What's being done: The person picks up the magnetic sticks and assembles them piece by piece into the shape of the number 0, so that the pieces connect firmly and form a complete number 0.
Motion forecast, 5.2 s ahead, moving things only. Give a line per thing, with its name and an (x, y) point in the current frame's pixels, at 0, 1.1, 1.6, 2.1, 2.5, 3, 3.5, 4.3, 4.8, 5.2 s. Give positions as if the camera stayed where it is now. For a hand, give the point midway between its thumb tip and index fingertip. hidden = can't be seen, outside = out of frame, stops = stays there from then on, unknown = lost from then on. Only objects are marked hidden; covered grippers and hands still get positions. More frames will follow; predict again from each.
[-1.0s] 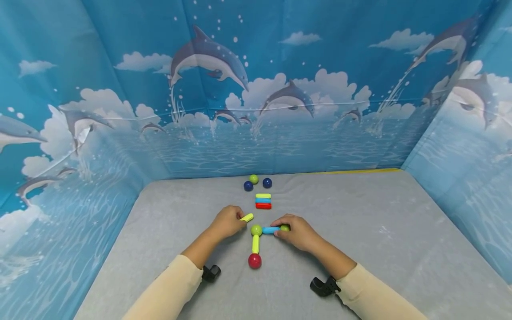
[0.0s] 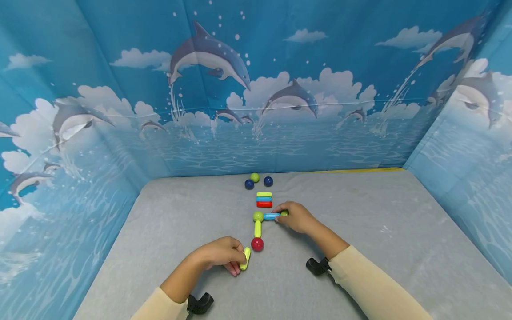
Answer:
yellow-green magnetic stick: (246, 258) (259, 261) stops
left hand: (252, 262) (267, 266) (266, 267) (264, 267) (261, 262) (251, 233) (244, 204) (251, 184) (254, 182) (258, 182)

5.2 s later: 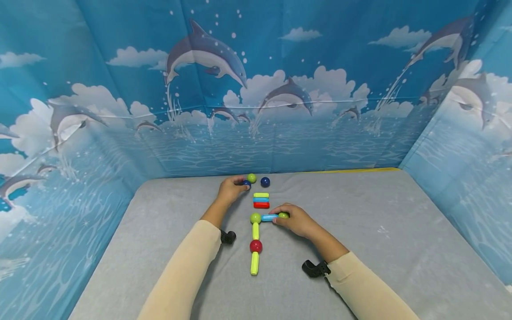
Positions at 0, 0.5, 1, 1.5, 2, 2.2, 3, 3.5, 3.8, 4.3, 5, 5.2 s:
dark blue magnetic ball: (246, 185) (244, 190) (245, 201) (243, 215) (241, 233) (240, 241) (241, 265) (248, 281) (251, 281) stops
left hand: (255, 183) (254, 189) (254, 201) (253, 215) (251, 232) (251, 242) (252, 266) (258, 281) (263, 275) (265, 277) stops

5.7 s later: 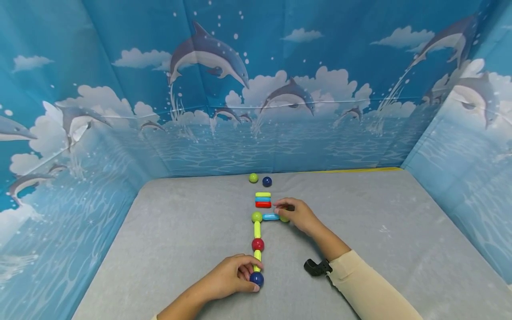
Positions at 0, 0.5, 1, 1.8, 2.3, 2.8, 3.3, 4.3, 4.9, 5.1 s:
red magnetic stick: (263, 204) (263, 204) (263, 204) (263, 205) (275, 205) (293, 208) (304, 223) (288, 260) (275, 273) (272, 276)
right hand: (282, 208) (281, 203) (275, 203) (275, 205) (288, 205) (306, 209) (319, 224) (301, 260) (288, 273) (286, 275)

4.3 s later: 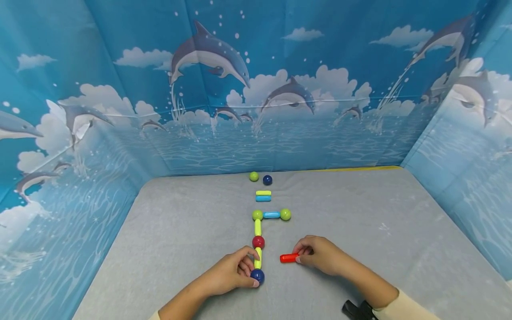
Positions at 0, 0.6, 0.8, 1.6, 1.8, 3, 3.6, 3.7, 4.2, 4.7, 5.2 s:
red magnetic stick: (290, 259) (276, 272) (274, 275) stops
right hand: (303, 258) (289, 271) (287, 273) (287, 274) (288, 271) (285, 191) (278, 179) (277, 177) (273, 175) (274, 180) (276, 183)

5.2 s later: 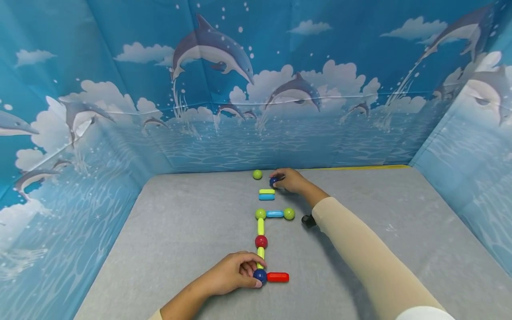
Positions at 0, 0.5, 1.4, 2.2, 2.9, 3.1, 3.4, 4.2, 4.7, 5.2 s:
dark blue magnetic ball: (274, 182) (275, 178) (286, 205) (297, 248) (300, 275) stops
right hand: (280, 181) (280, 177) (292, 203) (302, 249) (306, 275) (306, 277) (305, 278) (304, 271) (301, 238) (290, 208)

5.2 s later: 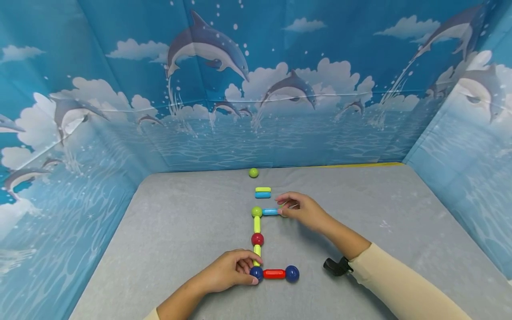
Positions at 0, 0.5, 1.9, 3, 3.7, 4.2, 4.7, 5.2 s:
light blue magnetic stick: (263, 195) (263, 195) (263, 196) (270, 190) (287, 214) (290, 234) (289, 249) (290, 255)
right hand: (285, 205) (276, 194) (273, 197) (281, 188) (293, 206) (296, 226) (294, 242) (295, 247)

